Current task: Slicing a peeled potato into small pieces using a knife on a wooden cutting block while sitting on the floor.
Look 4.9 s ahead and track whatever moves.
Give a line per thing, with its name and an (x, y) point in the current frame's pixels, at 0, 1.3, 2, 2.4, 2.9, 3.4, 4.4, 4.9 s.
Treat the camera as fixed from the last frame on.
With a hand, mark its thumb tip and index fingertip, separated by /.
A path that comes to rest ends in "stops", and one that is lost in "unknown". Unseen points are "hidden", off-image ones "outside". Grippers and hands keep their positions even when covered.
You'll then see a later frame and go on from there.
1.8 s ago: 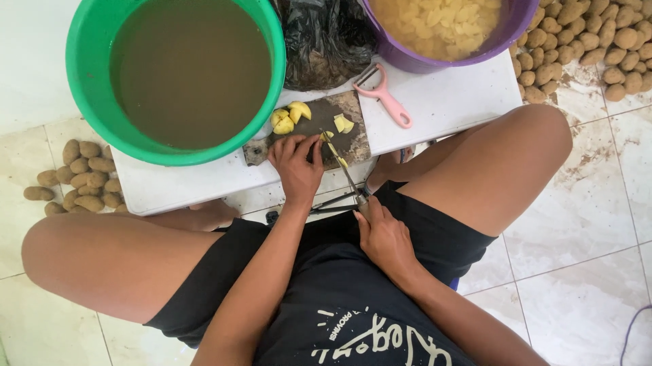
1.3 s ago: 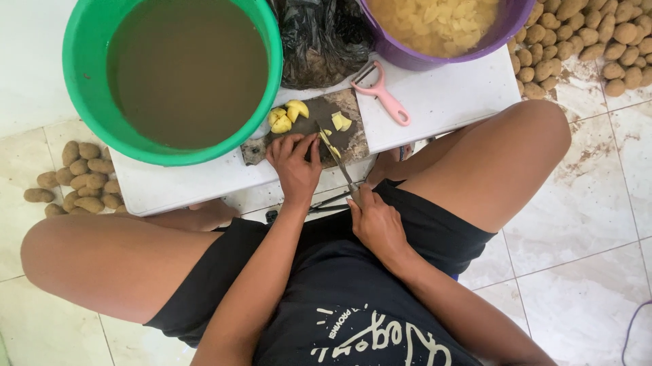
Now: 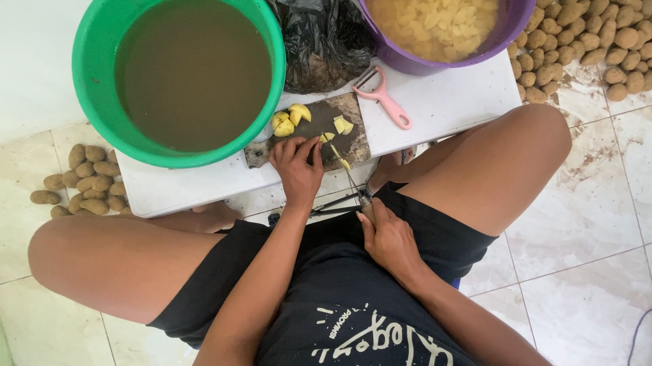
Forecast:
kitchen knife: (351, 180) (346, 179) (345, 176) (345, 180) (344, 177) (363, 187) (390, 169) (363, 167)
left hand: (316, 142)/(318, 140) (315, 142)/(316, 141) (315, 143)/(315, 142) (314, 143)/(314, 143) (315, 144)/(314, 144) (319, 141)/(319, 141) (317, 136)/(315, 127) (295, 141)/(295, 130)
right hand: (362, 216)/(373, 200) (359, 216)/(369, 197) (353, 208)/(367, 193) (355, 214)/(368, 196) (352, 206)/(364, 190) (377, 223)/(387, 200) (406, 204)/(410, 179) (379, 197)/(383, 174)

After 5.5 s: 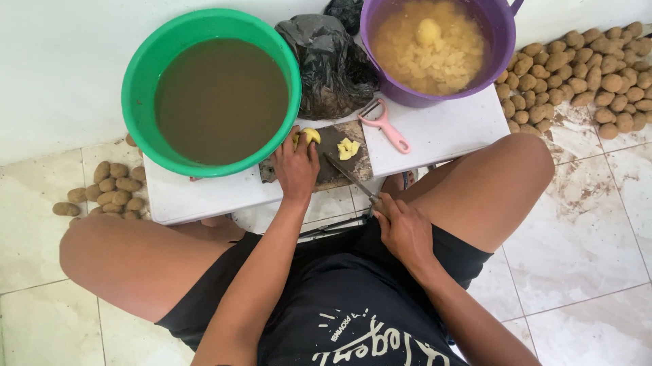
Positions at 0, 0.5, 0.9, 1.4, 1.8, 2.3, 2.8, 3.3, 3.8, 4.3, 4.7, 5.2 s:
kitchen knife: (359, 185) (364, 181) (361, 178) (358, 178) (357, 179) (358, 178) (358, 180) (345, 186) (345, 185) (360, 181) (359, 181) (348, 186)
peeled potato wedge: (296, 139) (306, 142) (314, 144) (320, 158) (323, 165) (322, 165) (324, 166) (322, 162) (319, 166) (324, 165) (322, 162) (319, 160)
left hand: (312, 143)/(306, 134) (315, 147)/(316, 145) (317, 149)/(310, 138) (325, 158)/(319, 149) (315, 167)/(314, 152) (327, 173)/(320, 161) (326, 170)/(324, 161) (324, 166)/(318, 157) (322, 165)/(319, 160) (323, 166)/(321, 161) (322, 165)/(317, 160) (320, 160)/(317, 155)
right hand: (377, 213)/(381, 194) (375, 206)/(382, 190) (374, 205)/(381, 188) (373, 207)/(379, 190) (374, 206)/(378, 188) (374, 208)/(379, 188) (372, 209)/(377, 190) (355, 215)/(364, 199) (358, 215)/(367, 198) (366, 207)/(377, 192) (366, 208)/(376, 192) (361, 214)/(368, 197)

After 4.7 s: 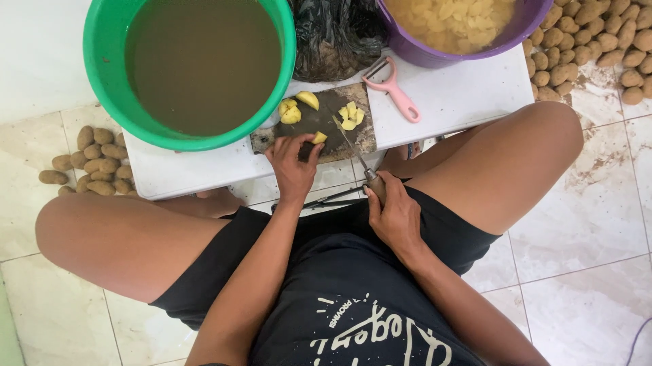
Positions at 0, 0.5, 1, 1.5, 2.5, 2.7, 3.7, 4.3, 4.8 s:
kitchen knife: (361, 160) (348, 164) (350, 164) (351, 168) (347, 162) (346, 167) (351, 167) (347, 167) (353, 167)

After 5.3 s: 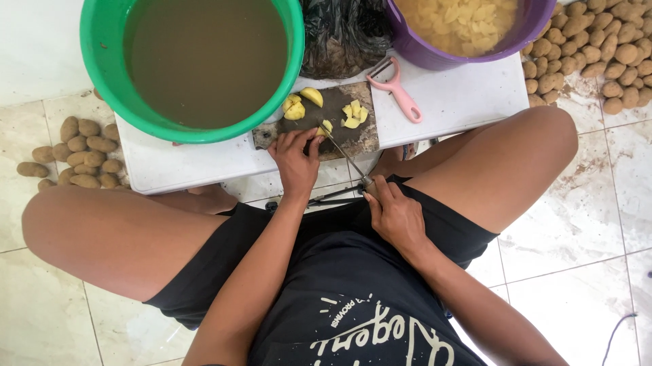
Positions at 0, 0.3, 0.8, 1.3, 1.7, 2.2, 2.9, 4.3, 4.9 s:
kitchen knife: (351, 163) (352, 165) (352, 167) (353, 168) (353, 167) (348, 156) (352, 165) (366, 167) (352, 169)
right hand: (369, 194)/(375, 176) (369, 196)/(375, 177) (367, 195)/(375, 176) (369, 199)/(377, 180) (369, 198)/(377, 179) (366, 188)/(373, 169) (370, 195)/(376, 176) (381, 200)/(390, 182) (370, 201)/(377, 181)

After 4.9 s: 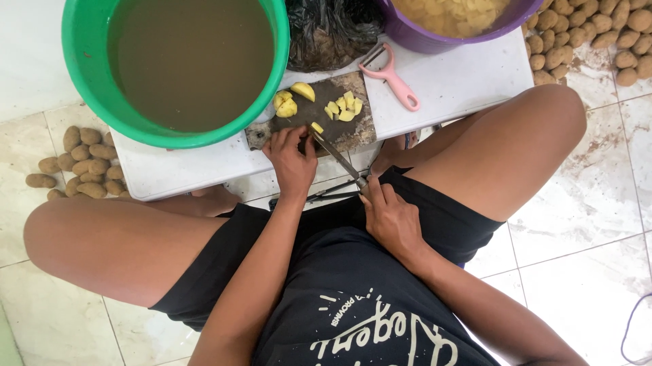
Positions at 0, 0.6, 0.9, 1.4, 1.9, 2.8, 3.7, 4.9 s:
kitchen knife: (344, 164) (345, 166) (344, 164) (353, 164) (346, 163) (354, 158) (381, 155) (341, 160)
left hand: (310, 134)/(308, 128) (310, 133)/(308, 127) (310, 133)/(308, 127) (313, 131)/(309, 127) (310, 132)/(308, 127) (314, 129)/(310, 127) (316, 144)/(331, 131) (308, 130)/(306, 127)
right hand: (364, 195)/(370, 175) (363, 196)/(370, 176) (360, 194)/(367, 174) (373, 200)/(380, 179) (365, 194)/(370, 174) (377, 191)/(382, 174) (407, 177)/(408, 159) (360, 187)/(362, 166)

